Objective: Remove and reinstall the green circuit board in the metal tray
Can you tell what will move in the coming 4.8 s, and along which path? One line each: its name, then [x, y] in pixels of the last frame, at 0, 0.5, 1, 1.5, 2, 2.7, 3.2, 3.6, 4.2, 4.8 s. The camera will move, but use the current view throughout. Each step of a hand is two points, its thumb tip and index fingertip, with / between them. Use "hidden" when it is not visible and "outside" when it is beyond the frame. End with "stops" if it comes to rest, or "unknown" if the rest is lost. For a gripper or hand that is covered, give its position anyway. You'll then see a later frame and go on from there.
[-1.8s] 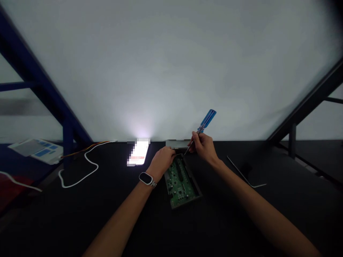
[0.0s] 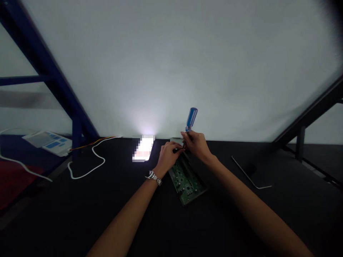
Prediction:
right hand: [182, 134]/[183, 140] [183, 134]/[184, 141] [183, 134]/[184, 141] [184, 138]/[180, 138] [182, 138]/[188, 141] [182, 138]/[185, 142] [185, 139]/[180, 137] [181, 138]/[187, 142] [183, 138]/[185, 141] [185, 133]/[188, 134]

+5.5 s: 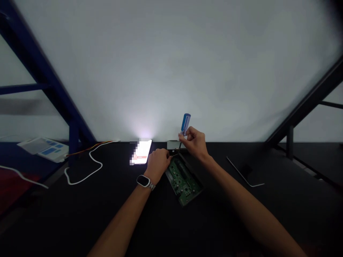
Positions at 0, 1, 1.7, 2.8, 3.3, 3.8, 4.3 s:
blue-handled screwdriver: [183, 133] [182, 137] [213, 143] [200, 134] [189, 136] [191, 137] [195, 137]
left hand: [172, 156]/[168, 158] [168, 162]/[168, 165] [181, 168]/[177, 166] [184, 176]/[188, 176] [186, 176]/[190, 178] [186, 176]/[190, 178] [170, 154]/[170, 151]
right hand: [180, 135]/[188, 139] [179, 143]/[177, 147] [212, 141]/[210, 145] [194, 136]/[194, 138] [184, 139]/[182, 140] [185, 139]/[183, 141] [190, 138]/[188, 141]

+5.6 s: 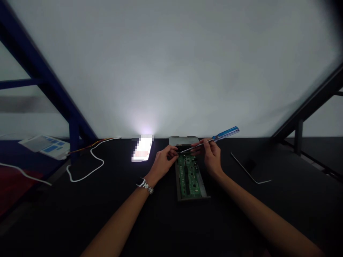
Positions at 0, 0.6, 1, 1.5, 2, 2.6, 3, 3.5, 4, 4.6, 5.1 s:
blue-handled screwdriver: [211, 140] [206, 134] [190, 128] [188, 130] [186, 130] [184, 127] [179, 127] [183, 129] stops
left hand: [178, 157]/[179, 150] [177, 158]/[181, 151] [178, 157]/[179, 149] [177, 157]/[179, 152] [175, 153]/[177, 150] [183, 147]/[181, 148] stops
right hand: [205, 140]/[202, 142] [196, 138]/[194, 144] [183, 133]/[184, 141] [182, 135]/[183, 142] [179, 136]/[183, 143] [178, 136]/[184, 142] [181, 136]/[176, 136] [181, 136]/[184, 138] [180, 137]/[178, 135] [178, 135]/[186, 139] [180, 137]/[184, 139]

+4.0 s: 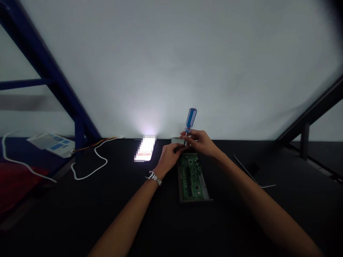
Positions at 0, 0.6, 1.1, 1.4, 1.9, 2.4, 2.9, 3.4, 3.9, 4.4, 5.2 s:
blue-handled screwdriver: [188, 130] [187, 129] [187, 129] [186, 129] [188, 130] [187, 129] [188, 129] [188, 129] [188, 129] [186, 131] [197, 134]
left hand: [186, 148]/[187, 148] [186, 148]/[185, 148] [186, 148]/[186, 146] [185, 147]/[185, 147] [185, 148]/[187, 145] [184, 149]/[183, 148] [195, 170]/[189, 178] [196, 171]/[188, 179] [195, 172]/[188, 179] [198, 176]/[188, 182] [198, 176]/[188, 184]
right hand: [183, 138]/[181, 136] [181, 136]/[189, 140] [183, 138]/[187, 140] [182, 136]/[186, 138] [182, 137]/[187, 141] [185, 134]/[187, 132] [183, 132]/[191, 130] [183, 132]/[192, 131] [184, 131]/[193, 131] [183, 139]/[182, 143] [191, 135]/[188, 143]

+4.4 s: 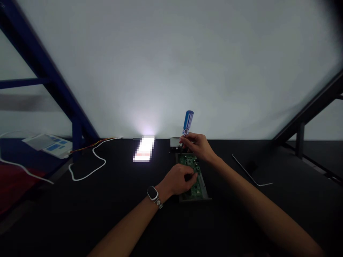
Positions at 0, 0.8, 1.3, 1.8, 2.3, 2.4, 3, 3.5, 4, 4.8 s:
blue-handled screwdriver: [185, 131] [196, 134] [209, 135] [213, 142] [213, 142] [212, 142] [221, 136] [216, 133] [191, 131] [192, 130]
metal tray with green circuit board: [192, 177] [191, 179] [190, 180] stops
left hand: [197, 175]/[187, 182] [197, 176]/[187, 184] [185, 160]/[185, 157] [182, 159]/[181, 159] [180, 160]/[182, 161] [180, 160]/[182, 161] [188, 157]/[189, 152] [186, 154]/[188, 153] [186, 151]/[187, 150] [186, 151]/[187, 150]
right hand: [182, 139]/[181, 143] [190, 135]/[187, 143] [203, 134]/[197, 142] [209, 139]/[201, 146] [207, 140]/[200, 148] [206, 141]/[199, 148] [214, 135]/[209, 141] [209, 134]/[203, 137] [185, 134]/[186, 140] [189, 140]/[183, 135]

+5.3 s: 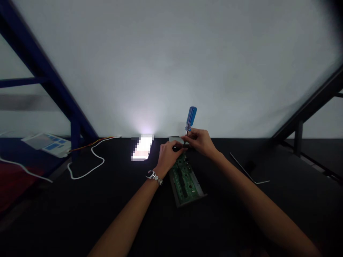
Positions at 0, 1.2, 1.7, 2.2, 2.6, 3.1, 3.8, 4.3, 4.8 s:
blue-handled screwdriver: [188, 129] [187, 129] [188, 129] [186, 130] [188, 129] [189, 130] [188, 129] [190, 129] [202, 131]
metal tray with green circuit board: [185, 180] [185, 180] [185, 180] [185, 181] [186, 180] [186, 181] [185, 180] [182, 179] [183, 172]
left hand: [187, 149]/[184, 146] [186, 147]/[189, 147] [186, 147]/[186, 147] [187, 149]/[186, 146] [187, 147]/[188, 146] [187, 148]/[191, 145] [178, 153]/[180, 154] [175, 150]/[172, 155] [175, 163]/[168, 168]
right hand: [182, 137]/[190, 141] [185, 138]/[181, 136] [183, 137]/[186, 137] [181, 138]/[189, 140] [184, 139]/[184, 141] [186, 134]/[183, 129] [186, 131]/[191, 134] [186, 138]/[187, 135] [197, 137]/[200, 146]

